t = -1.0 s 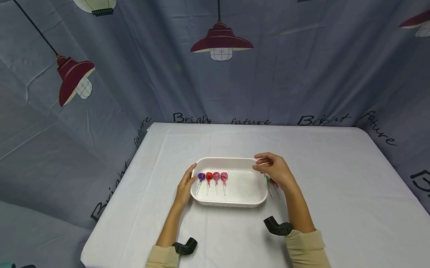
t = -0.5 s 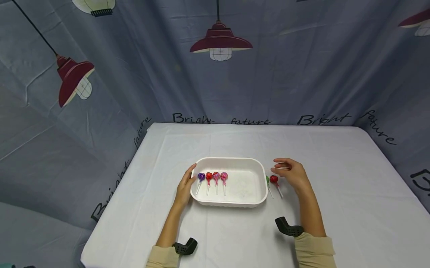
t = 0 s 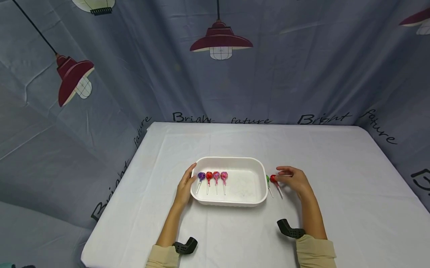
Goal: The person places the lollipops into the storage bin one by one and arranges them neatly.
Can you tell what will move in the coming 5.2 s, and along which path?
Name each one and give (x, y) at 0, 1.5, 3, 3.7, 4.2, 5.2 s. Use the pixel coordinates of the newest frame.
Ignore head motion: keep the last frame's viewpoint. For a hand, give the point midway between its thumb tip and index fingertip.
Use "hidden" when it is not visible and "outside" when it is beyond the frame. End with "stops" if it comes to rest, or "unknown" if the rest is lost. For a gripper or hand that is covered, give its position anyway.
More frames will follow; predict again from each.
red lollipop: (273, 179) (274, 180) (273, 161) (248, 159) (236, 166) (235, 174)
right hand: (281, 173) (280, 179) (279, 160) (253, 159) (241, 166) (239, 174)

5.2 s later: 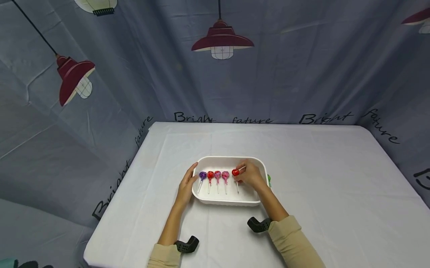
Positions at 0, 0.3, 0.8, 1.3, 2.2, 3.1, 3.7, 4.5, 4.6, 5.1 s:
right hand: (241, 174) (241, 176) (240, 176) (240, 176) (247, 166) (278, 166) (273, 177) stops

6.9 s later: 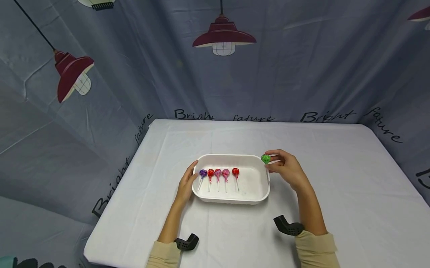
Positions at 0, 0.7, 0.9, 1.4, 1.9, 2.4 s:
green lollipop: (266, 160) (248, 164) (246, 165) (242, 166) (243, 172) (243, 173)
right hand: (271, 159) (253, 164) (251, 166) (248, 166) (249, 171) (248, 174)

